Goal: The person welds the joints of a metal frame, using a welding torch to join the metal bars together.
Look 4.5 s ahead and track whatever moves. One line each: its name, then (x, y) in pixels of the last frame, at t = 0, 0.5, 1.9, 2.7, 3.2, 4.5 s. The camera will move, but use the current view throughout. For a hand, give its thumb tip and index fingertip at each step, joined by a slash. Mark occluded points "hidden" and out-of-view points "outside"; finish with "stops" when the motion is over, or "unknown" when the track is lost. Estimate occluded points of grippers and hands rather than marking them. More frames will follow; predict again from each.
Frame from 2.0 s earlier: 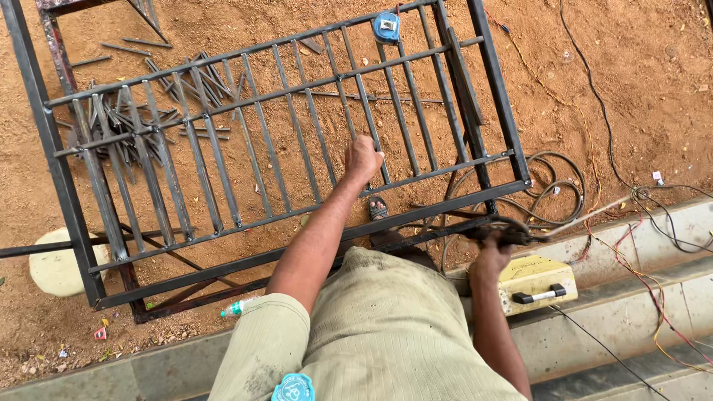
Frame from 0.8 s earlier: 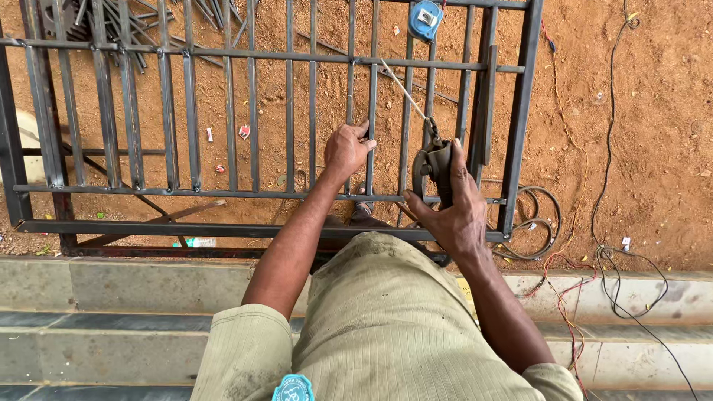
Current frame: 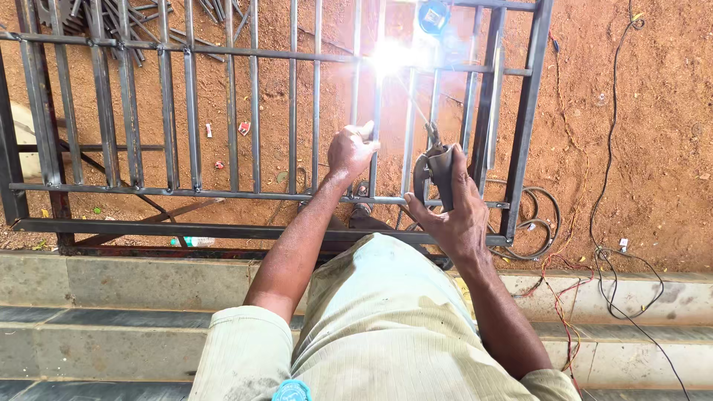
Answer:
welding electrode holder with rod: (440, 170) (438, 175) (401, 315) (388, 316) (388, 315) (372, 178)
left hand: (374, 145)/(373, 131) (380, 144)/(371, 122) (387, 128)/(378, 128) (385, 126)/(380, 127) (387, 124)/(380, 124) (334, 103)/(326, 106)
right hand: (409, 199)/(460, 144) (405, 202)/(455, 147) (367, 321)/(425, 296) (353, 320)/(409, 296) (352, 318)/(409, 294) (339, 202)/(390, 151)

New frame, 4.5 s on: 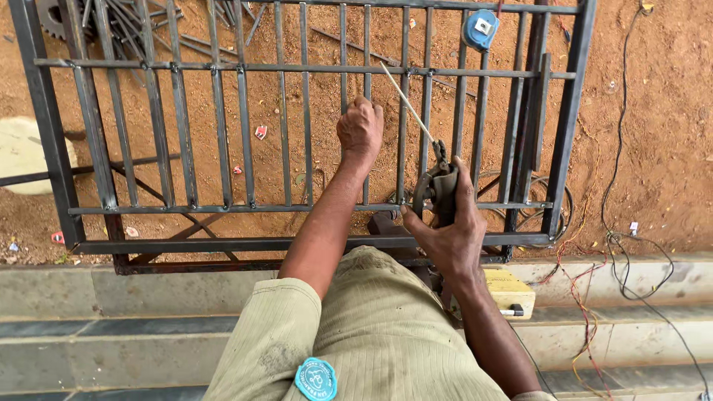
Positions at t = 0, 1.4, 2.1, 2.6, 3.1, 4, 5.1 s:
welding electrode holder with rod: (442, 187) (432, 178) (432, 179) (431, 182) (475, 208) (490, 288) (474, 285)
left hand: (373, 105)/(364, 108) (377, 107)/(366, 111) (374, 109)/(366, 117) (371, 106)/(364, 110) (372, 134)/(366, 128) (385, 129)/(387, 121) (389, 128)/(385, 116)
right hand: (408, 212)/(461, 160) (405, 203)/(446, 148) (404, 202)/(444, 148) (403, 204)/(443, 151) (436, 227)/(494, 182) (458, 307)/(504, 259) (441, 308)/(484, 256)

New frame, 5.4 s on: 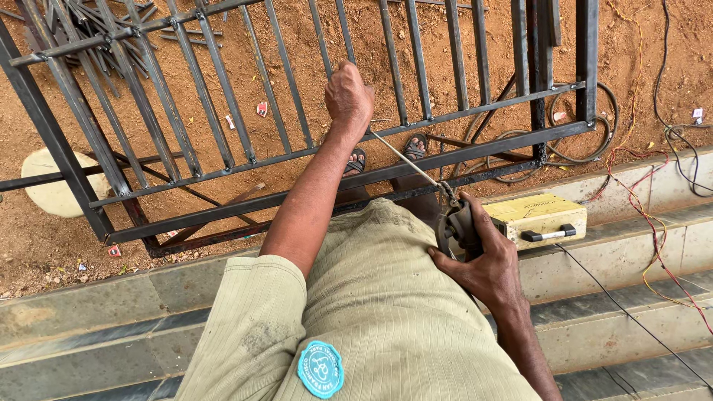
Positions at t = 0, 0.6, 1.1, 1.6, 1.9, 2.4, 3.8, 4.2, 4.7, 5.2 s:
welding electrode holder with rod: (460, 225) (461, 224) (460, 225) (461, 225) (476, 222) (535, 187) (537, 176) (468, 151) (412, 119) (407, 113)
left hand: (359, 85)/(350, 74) (360, 87)/(350, 74) (358, 86)/(351, 75) (360, 86)/(353, 75) (361, 87)/(355, 77) (350, 124)/(346, 118) (334, 89)/(323, 94) (338, 83)/(329, 86) stops
right hand: (431, 254)/(464, 194) (433, 255)/(465, 193) (432, 253)/(466, 190) (433, 254)/(467, 192) (442, 244)/(489, 189) (494, 214)/(545, 155) (493, 204)/(547, 142) (427, 191)/(477, 111) (391, 158)/(414, 78) (386, 151)/(406, 75)

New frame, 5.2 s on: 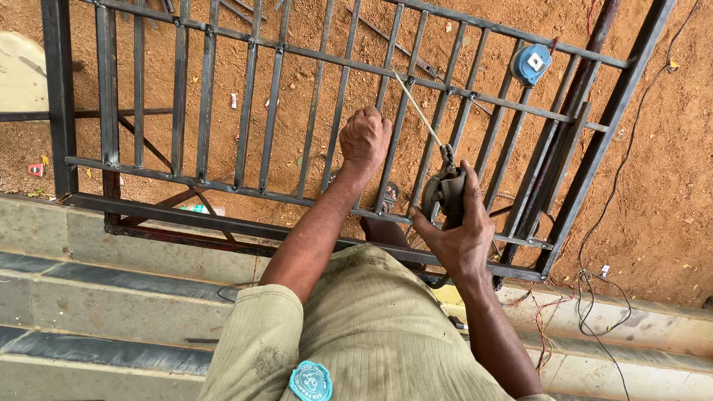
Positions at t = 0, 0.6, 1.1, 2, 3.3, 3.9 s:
welding electrode holder with rod: (450, 190) (444, 190) (443, 189) (442, 187) (459, 198) (453, 238)
left hand: (383, 118)/(372, 118) (382, 117)/(373, 118) (384, 119)/(372, 118) (380, 119)/(372, 124) (380, 121)/(369, 120) (340, 154)/(337, 155)
right hand: (416, 210)/(465, 162) (413, 209)/(461, 159) (411, 211)/(457, 160) (410, 208)/(456, 158) (424, 214)/(474, 168) (420, 245)/(473, 213)

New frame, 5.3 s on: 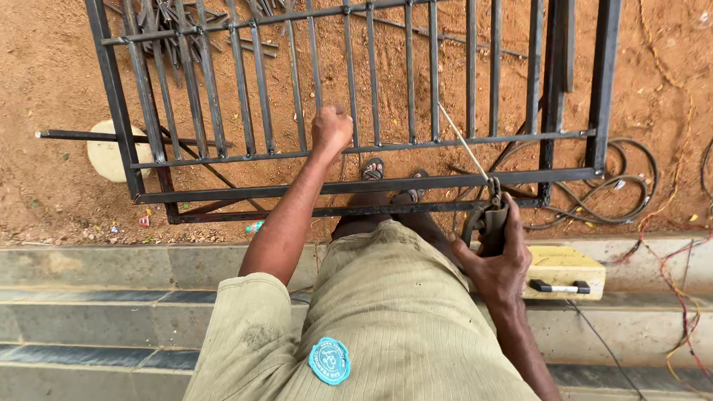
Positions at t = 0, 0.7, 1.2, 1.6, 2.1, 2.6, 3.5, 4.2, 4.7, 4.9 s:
welding electrode holder with rod: (492, 223) (406, 245) (370, 240) stops
left hand: (340, 124)/(339, 107) (352, 78)/(367, 77) (349, 97)/(352, 94) (352, 100)/(352, 93) (350, 99)/(349, 92) (352, 98)/(351, 92) (355, 100)/(348, 93) (360, 100)/(353, 98) stops
right hand: (459, 239)/(507, 194) (373, 255)/(425, 221) (339, 251)/(388, 217) (336, 249)/(385, 215) (336, 248)/(382, 211) (336, 247)/(383, 211) (336, 246)/(386, 215) stops

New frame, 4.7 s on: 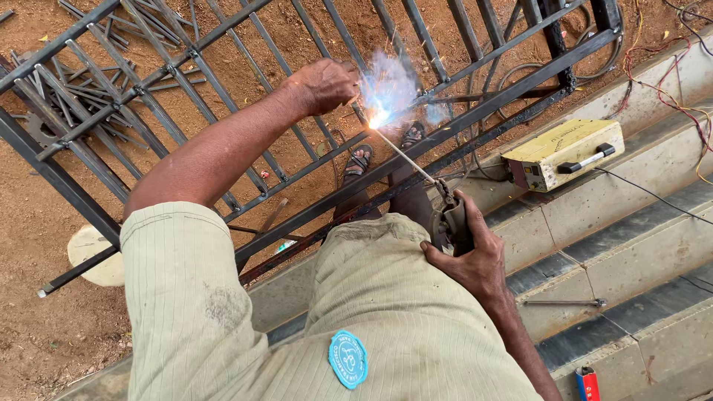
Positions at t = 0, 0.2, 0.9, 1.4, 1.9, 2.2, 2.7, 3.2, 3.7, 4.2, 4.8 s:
welding electrode holder with rod: (451, 221) (452, 220) (474, 213) (479, 208) (490, 199) (494, 186) (490, 147) (451, 108) (620, 104) (587, 144) (584, 151)
left hand: (342, 91)/(336, 89) (345, 89)/(341, 93) (346, 117)/(344, 111) (348, 123)/(348, 117) (333, 72)/(336, 73) (312, 71)/(302, 79) (321, 74)/(312, 80) (324, 78)/(323, 87) (334, 70)/(329, 77) (344, 72)/(340, 78) (344, 78)/(335, 82)
right hand: (426, 246)/(459, 191) (429, 246)/(462, 189) (436, 234)/(484, 184) (443, 231)/(490, 178) (454, 223)/(498, 170) (460, 211)/(501, 155) (461, 188)/(492, 114) (427, 154)/(447, 71) (567, 123)/(615, 100) (569, 137)/(601, 145) (570, 163)/(596, 162)

